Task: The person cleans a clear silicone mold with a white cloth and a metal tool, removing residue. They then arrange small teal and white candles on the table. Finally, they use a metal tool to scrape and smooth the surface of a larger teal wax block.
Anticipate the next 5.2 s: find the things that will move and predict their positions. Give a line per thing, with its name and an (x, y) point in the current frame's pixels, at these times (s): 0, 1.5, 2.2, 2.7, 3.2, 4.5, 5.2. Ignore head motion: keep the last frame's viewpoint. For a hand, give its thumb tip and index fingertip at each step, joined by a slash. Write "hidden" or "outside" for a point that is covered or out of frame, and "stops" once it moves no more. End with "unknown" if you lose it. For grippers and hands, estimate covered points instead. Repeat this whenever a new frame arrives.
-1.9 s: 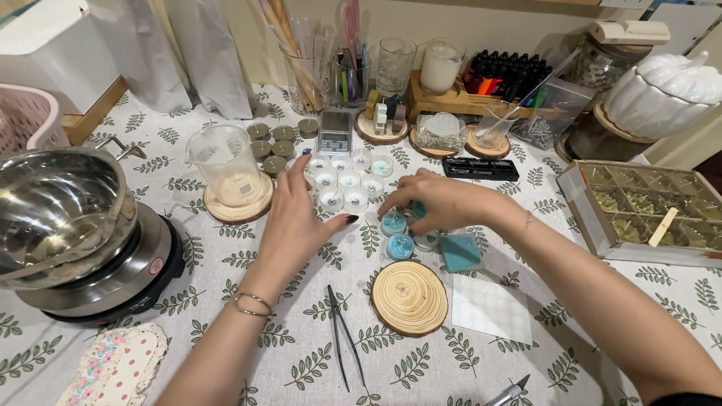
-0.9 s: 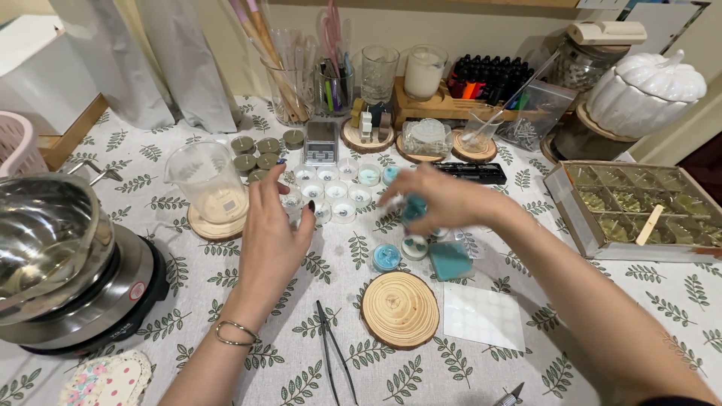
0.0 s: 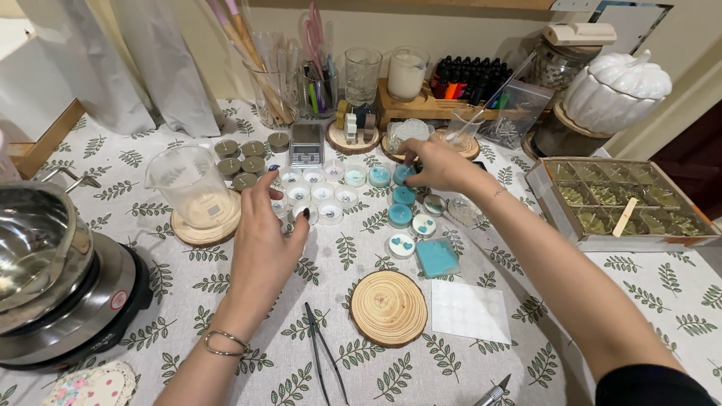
plain teal tealight candle: (400, 214) (400, 214) (386, 212) (381, 221) (363, 219) (355, 221) (370, 203)
left hand: (302, 218)/(272, 173) (301, 220)/(273, 178) (304, 217)/(278, 175) (369, 259)/(361, 205) (369, 260)/(347, 210) (334, 225)/(375, 229) (314, 227)/(307, 203)
right hand: (410, 181)/(402, 151) (386, 211)/(379, 193) (397, 220)/(380, 202) (404, 220)/(371, 196) (389, 221)/(366, 199) (378, 222)/(355, 202) (375, 223)/(382, 177)

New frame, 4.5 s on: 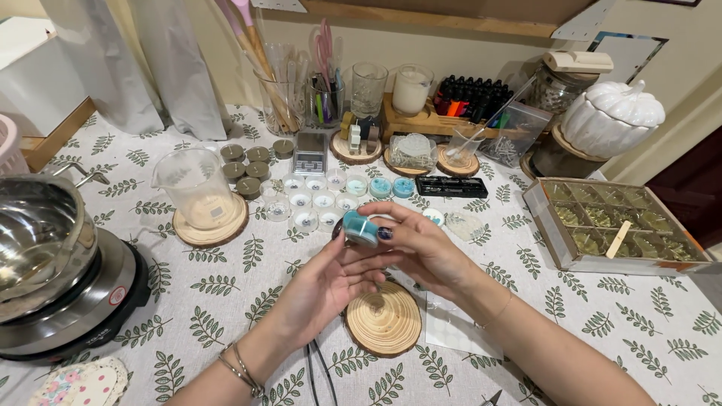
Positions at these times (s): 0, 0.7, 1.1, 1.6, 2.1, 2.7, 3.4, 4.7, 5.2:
plain teal tealight candle: (351, 218) (351, 218) (351, 218) (353, 227) (319, 251) (315, 242) stops
plain teal tealight candle: (361, 231) (377, 214) (387, 205) (392, 207) (356, 246) (340, 241) stops
white tealight with teal hearts: (399, 258) (399, 258) (399, 258) (399, 258) (399, 258) (399, 258) (402, 255) (377, 214) (377, 214)
white tealight with teal hearts: (420, 240) (420, 240) (420, 240) (420, 240) hidden hidden hidden (423, 237) (399, 216)
left hand: (339, 235)/(379, 240) (320, 235)/(313, 211) (352, 257)/(342, 212) (354, 242)/(354, 218) (323, 268)/(318, 239) (315, 266)/(296, 195) (328, 254)/(324, 215) (330, 255)/(309, 203) (328, 255)/(307, 202)
right hand: (383, 233)/(361, 213) (380, 234)/(388, 189) (393, 220)/(396, 180) (399, 221)/(399, 182) (361, 257)/(356, 218) (383, 238)/(379, 218) (404, 277)/(395, 232) (431, 250)/(417, 219) (401, 230)/(393, 194)

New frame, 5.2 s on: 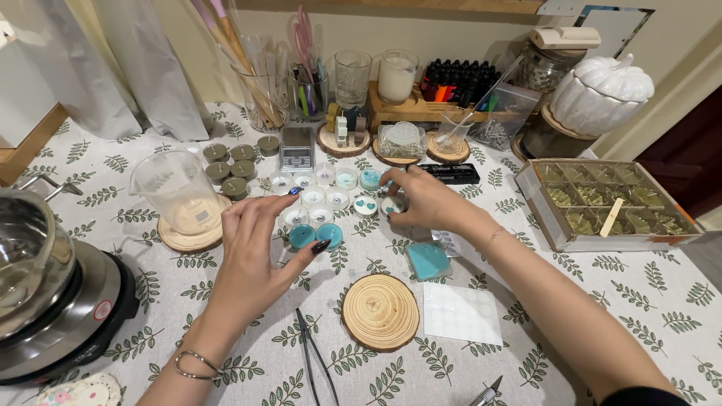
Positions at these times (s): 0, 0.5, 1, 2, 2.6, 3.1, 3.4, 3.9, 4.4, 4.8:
square teal wax block in clear mold: (429, 259) (429, 259) (429, 259) (429, 259) (429, 259) (429, 259) (429, 259) (437, 267) (438, 271) (391, 288)
clear flower-shaped plastic lid: hidden hidden hidden (451, 205) (449, 181) (403, 132) (410, 136) stops
left hand: (319, 250)/(294, 198) (316, 245)/(289, 196) (313, 248)/(289, 197) (312, 248)/(290, 197) (308, 243)/(285, 194) (300, 240)/(302, 226) (319, 258)/(320, 233) (333, 264)/(336, 235) (355, 274)/(358, 240) (372, 285)/(375, 257)
right hand: (393, 221)/(384, 184) (429, 225)/(421, 190) (467, 191)/(466, 166) (454, 223)/(455, 186) (450, 201)/(453, 161) (408, 142)/(415, 116) (450, 215)/(441, 196) (451, 283)/(440, 240) (445, 267)/(436, 232) (417, 271)/(403, 241)

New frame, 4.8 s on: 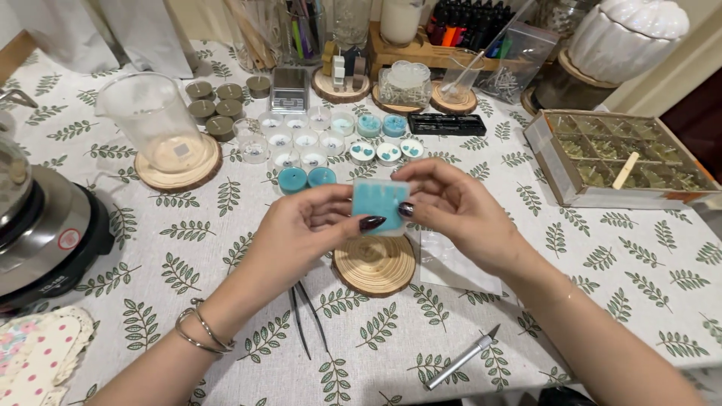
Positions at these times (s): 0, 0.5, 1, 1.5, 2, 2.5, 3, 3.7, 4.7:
square teal wax block in clear mold: (379, 208) (380, 226) (382, 238) (375, 249) (377, 255) (380, 256) (374, 252) stops
metal craft knife: (463, 358) (463, 358) (463, 358) (463, 358) (453, 361) (455, 311) (441, 230) (432, 233) (430, 235)
left hand: (361, 223)/(367, 197) (372, 251)/(371, 190) (380, 275)/(379, 207) (372, 285)/(370, 226) (374, 294)/(379, 221) (370, 272)/(373, 212) (365, 284)/(369, 223) (360, 281)/(369, 224) (361, 278)/(363, 220)
right hand: (409, 210)/(397, 180) (416, 217)/(398, 203) (413, 225)/(397, 214) (445, 233)/(436, 218) (474, 368)/(456, 343) (469, 324)/(460, 300) (457, 243)/(437, 225) (435, 238)/(423, 231) (431, 238)/(420, 232)

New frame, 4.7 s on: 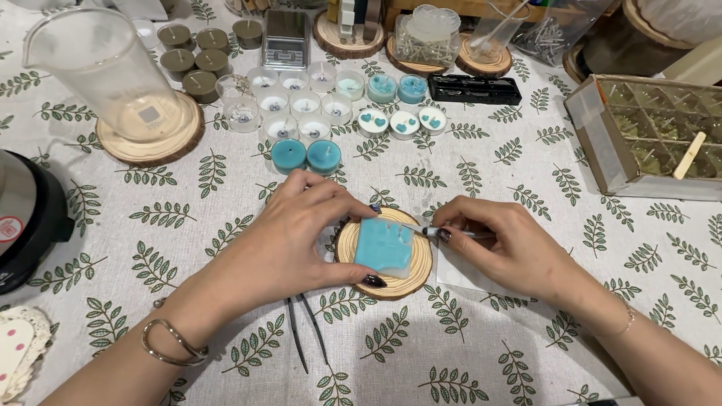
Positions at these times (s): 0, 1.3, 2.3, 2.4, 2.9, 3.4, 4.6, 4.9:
metal craft knife: (449, 232) (448, 242) (451, 245) (452, 246) (470, 218) (459, 238) (456, 248) (454, 249)
left hand: (365, 284)/(371, 211) (365, 284)/(370, 212) (397, 249)/(393, 236) (392, 248)/(388, 234) (353, 232)/(354, 219) (383, 288)/(385, 188) stops
right hand: (451, 235)/(437, 226) (450, 247)/(433, 238) (441, 254)/(434, 237) (443, 253)/(436, 237) (472, 221)/(459, 211) (455, 243)/(442, 229) (454, 249)/(437, 237) (454, 251)/(435, 238)

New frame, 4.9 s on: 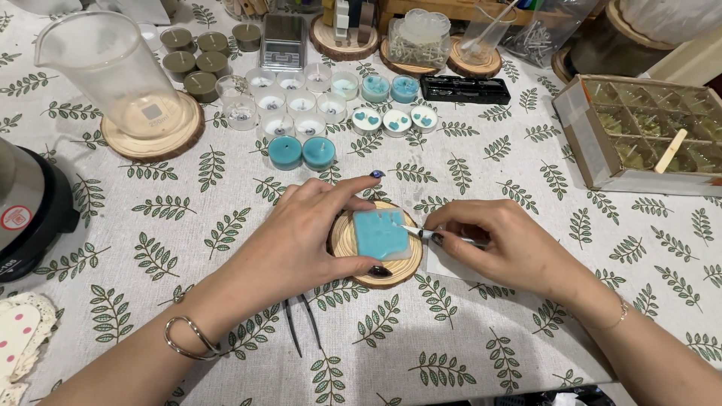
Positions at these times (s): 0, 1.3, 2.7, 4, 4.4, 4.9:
metal craft knife: (444, 237) (445, 235) (435, 151) (476, 122) (478, 118) (483, 115)
left hand: (374, 275)/(377, 178) (376, 275)/(379, 177) (290, 147)/(264, 85) (385, 101)/(385, 37) (377, 96)/(374, 55) (400, 103)/(412, 72)
right hand: (444, 240)/(427, 228) (444, 239)/(429, 226) (447, 153)/(430, 148) (488, 127)/(472, 121) (490, 125)/(476, 120) (494, 122)/(479, 117)

